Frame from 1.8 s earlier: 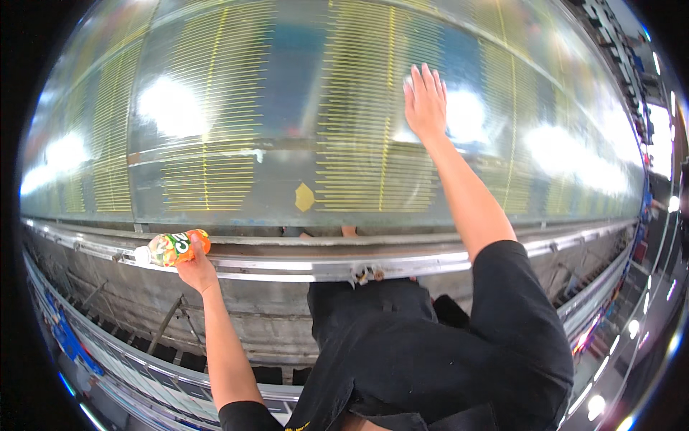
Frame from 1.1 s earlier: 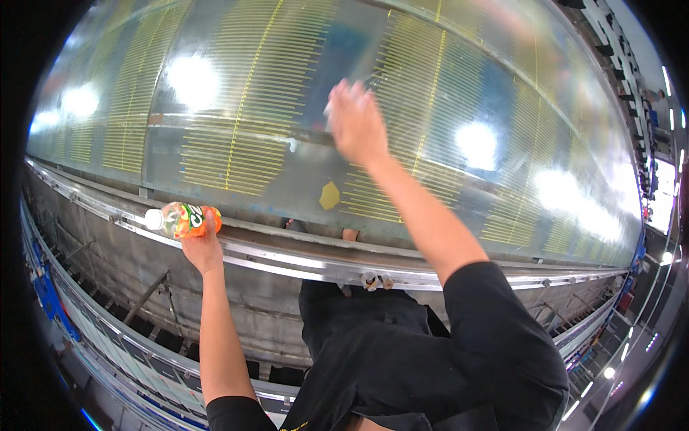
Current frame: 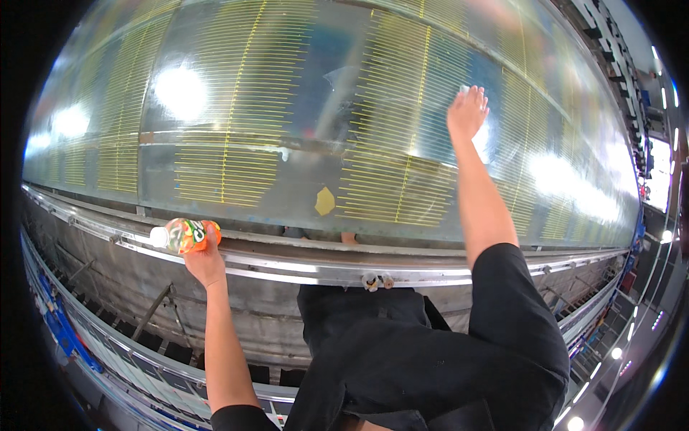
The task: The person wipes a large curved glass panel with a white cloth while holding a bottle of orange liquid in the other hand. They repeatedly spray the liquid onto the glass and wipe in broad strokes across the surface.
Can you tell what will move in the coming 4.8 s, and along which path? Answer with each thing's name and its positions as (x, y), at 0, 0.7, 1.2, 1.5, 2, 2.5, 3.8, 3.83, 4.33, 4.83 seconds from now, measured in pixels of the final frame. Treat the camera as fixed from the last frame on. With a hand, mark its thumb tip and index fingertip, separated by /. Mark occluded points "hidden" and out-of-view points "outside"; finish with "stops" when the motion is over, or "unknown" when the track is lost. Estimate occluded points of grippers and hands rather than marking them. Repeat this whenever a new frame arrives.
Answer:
orange plastic bottle with white cap: (186, 236) (181, 245) (177, 246) (176, 236) (180, 238) (181, 237) (187, 238) (191, 235) (206, 216) (153, 200)
small white cloth: (467, 95) (376, 221) (420, 213) (338, 163) (326, 209) (480, 203) (429, 161) (437, 167) (360, 191) (335, 212)
left hand: (207, 225)/(200, 224) (203, 233)/(197, 232) (200, 234)/(193, 235) (198, 226)/(191, 226) (204, 227)/(194, 228) (203, 226)/(195, 226) (208, 233)/(202, 232) (214, 231)/(205, 227) (204, 213)/(227, 225) (153, 214)/(164, 207)
right hand: (454, 88)/(468, 81) (376, 228)/(365, 205) (417, 220)/(411, 199) (337, 173)/(342, 144) (321, 223)/(323, 194) (470, 200)/(484, 190) (423, 166)/(429, 147) (432, 170)/(439, 154) (373, 183)/(375, 165) (347, 198)/(345, 184)

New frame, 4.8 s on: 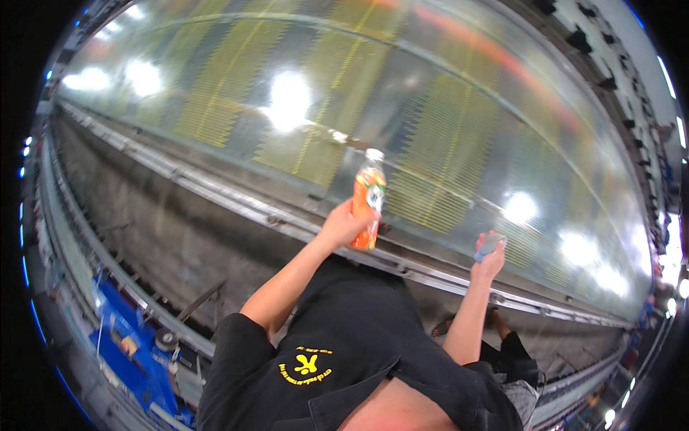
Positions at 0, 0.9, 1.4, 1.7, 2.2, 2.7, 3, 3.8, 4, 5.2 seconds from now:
orange plastic bottle with white cap: (368, 200) (245, 187) (240, 189) (241, 193) (243, 195) (242, 196) (244, 200) (245, 195) (250, 190) (239, 194)
small white cloth: (488, 248) (470, 173) (472, 156) (397, 159) (401, 109) (407, 103) (505, 137) (411, 115) (503, 144) (397, 216)
left hand: (375, 213)/(371, 210) (270, 187)/(258, 178) (261, 182)/(251, 182) (262, 187)/(251, 188) (264, 188)/(254, 189) (264, 189)/(253, 188) (265, 192)/(254, 192) (267, 189)/(255, 188) (269, 188)/(260, 186) (266, 188)/(251, 189)
right hand: (501, 240)/(496, 232) (459, 172)/(472, 164) (459, 159)/(468, 144) (392, 168)/(395, 149) (409, 128)/(410, 111) (390, 105)/(399, 92) (497, 127)/(501, 126) (411, 119)/(416, 108) (483, 132)/(489, 131) (402, 219)/(397, 203)

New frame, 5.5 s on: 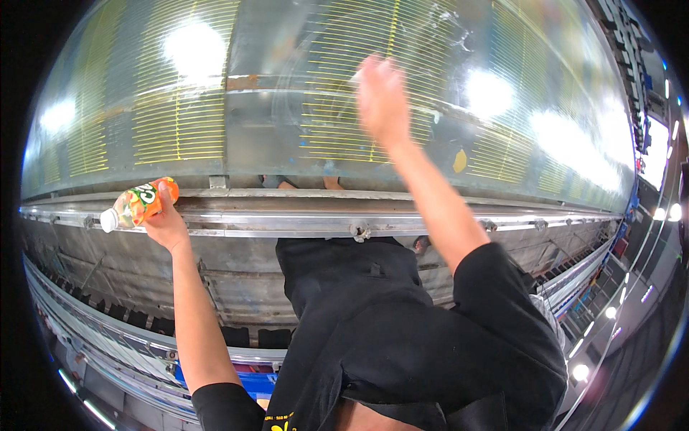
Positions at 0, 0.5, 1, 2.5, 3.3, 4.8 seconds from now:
orange plastic bottle with white cap: (141, 204) (138, 209) (142, 208) (144, 205) (134, 217) (202, 295)
small white cloth: (366, 78) (328, 122) (301, 143) (353, 56) (265, 164) (318, 165)
left hand: (161, 186)/(152, 192) (159, 186)/(150, 193) (160, 187)/(152, 193) (163, 180)/(156, 184) (150, 194)/(147, 192) (208, 285)/(209, 282)
right hand: (369, 95)/(372, 69) (343, 127)/(341, 101) (312, 149)/(301, 122) (365, 70)/(374, 50) (275, 182)/(265, 148) (337, 180)/(334, 154)

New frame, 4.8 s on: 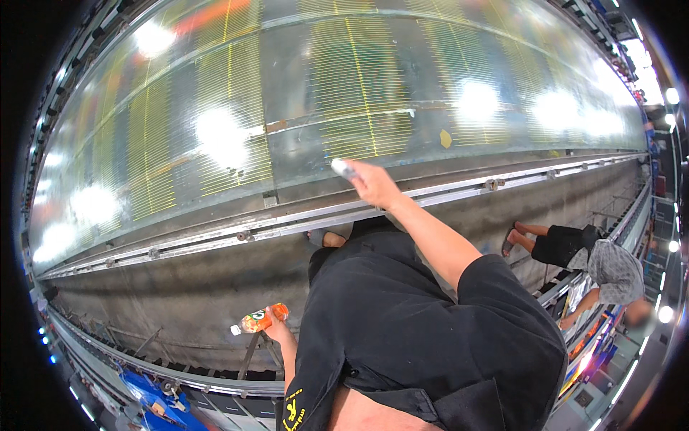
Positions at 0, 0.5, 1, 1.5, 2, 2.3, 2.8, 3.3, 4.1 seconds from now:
orange plastic bottle with white cap: (261, 319) (262, 309) (297, 325) (289, 316) (299, 330) (313, 329) (313, 332) (308, 342) (230, 327)
small white cloth: (343, 169) (311, 163) (391, 91) (437, 38) (367, 49) (359, 57) (336, 17) (302, 187) (262, 159)
left hand: (266, 307)/(267, 308) (268, 301)/(264, 303) (305, 309)/(302, 312) (300, 303)/(293, 309) (306, 311)/(298, 317) (321, 315)/(315, 319) (321, 317)/(313, 324) (310, 324)/(304, 330) (234, 316)/(232, 318)
right hand: (360, 177)/(353, 159) (328, 164)/(319, 146) (396, 100)/(395, 92) (427, 48)/(429, 39) (376, 68)/(371, 55) (365, 66)/(362, 63) (337, 26)/(331, 16) (318, 178)/(300, 172) (267, 172)/(259, 154)

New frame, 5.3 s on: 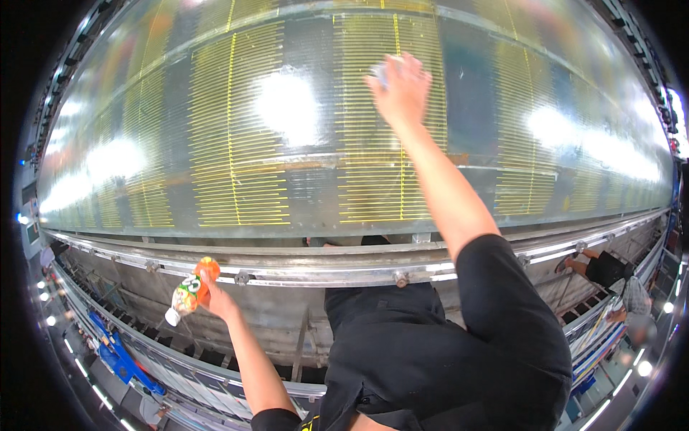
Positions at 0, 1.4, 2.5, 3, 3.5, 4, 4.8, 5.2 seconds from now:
orange plastic bottle with white cap: (192, 291) (204, 255) (203, 252) (204, 258) (207, 258) (208, 263) (198, 305) (278, 347)
small white cloth: (385, 73) (434, 107) (414, 146) (330, 151) (331, 92) (308, 89) (427, 138) (431, 115)
left hand: (202, 272)/(198, 270) (220, 241)/(214, 241) (220, 242)/(212, 244) (220, 245)/(214, 247) (223, 246)/(215, 246) (223, 249)/(216, 248) (206, 286)/(201, 283) (284, 334)/(279, 334)
right hand: (372, 87)/(385, 68) (413, 115)/(418, 99) (412, 164)/(419, 143) (335, 167)/(333, 146) (339, 108)/(338, 88) (324, 90)/(319, 75) (416, 169)/(412, 150) (434, 127)/(435, 106)

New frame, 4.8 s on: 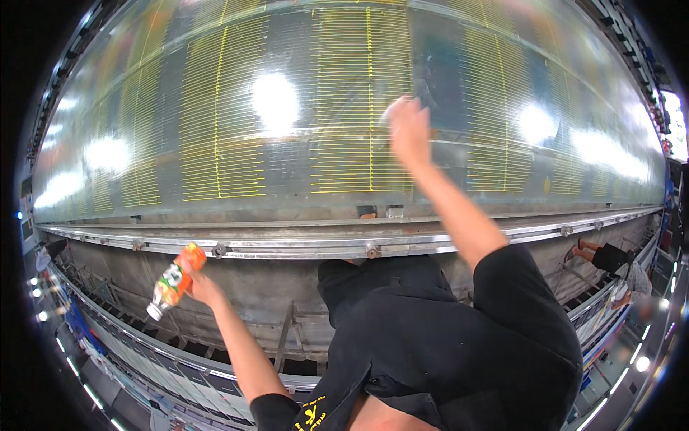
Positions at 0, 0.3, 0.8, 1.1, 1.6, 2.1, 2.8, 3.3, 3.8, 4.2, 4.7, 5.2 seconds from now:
orange plastic bottle with white cap: (177, 280) (256, 329) (263, 331) (270, 316) (269, 332) (251, 329) (258, 341) (247, 344) (212, 319) (209, 324) (157, 309) (126, 244)
small white cloth: (393, 112) (396, 90) (417, 56) (306, 199) (412, 56) (413, 13) (394, 13) (369, 126) (251, 178) (231, 180) (198, 121) (261, 62)
left hand: (184, 259)/(181, 260) (261, 316)/(257, 316) (269, 318)/(269, 318) (277, 306)/(276, 305) (277, 319)/(276, 320) (261, 315)/(257, 316) (266, 329)/(261, 330) (252, 332)/(254, 331) (218, 311)/(217, 309) (216, 316)/(217, 315) (165, 299)/(163, 299) (135, 236)/(130, 233)
right hand: (383, 142)/(380, 124) (398, 101)/(398, 81) (410, 65)/(417, 49) (323, 209)/(303, 200) (411, 66)/(417, 54) (414, 17)/(421, 7) (391, 13)/(394, 13) (369, 134)/(373, 121) (252, 186)/(259, 177) (231, 187)/(230, 174) (194, 127)/(199, 118) (252, 67)/(262, 58)

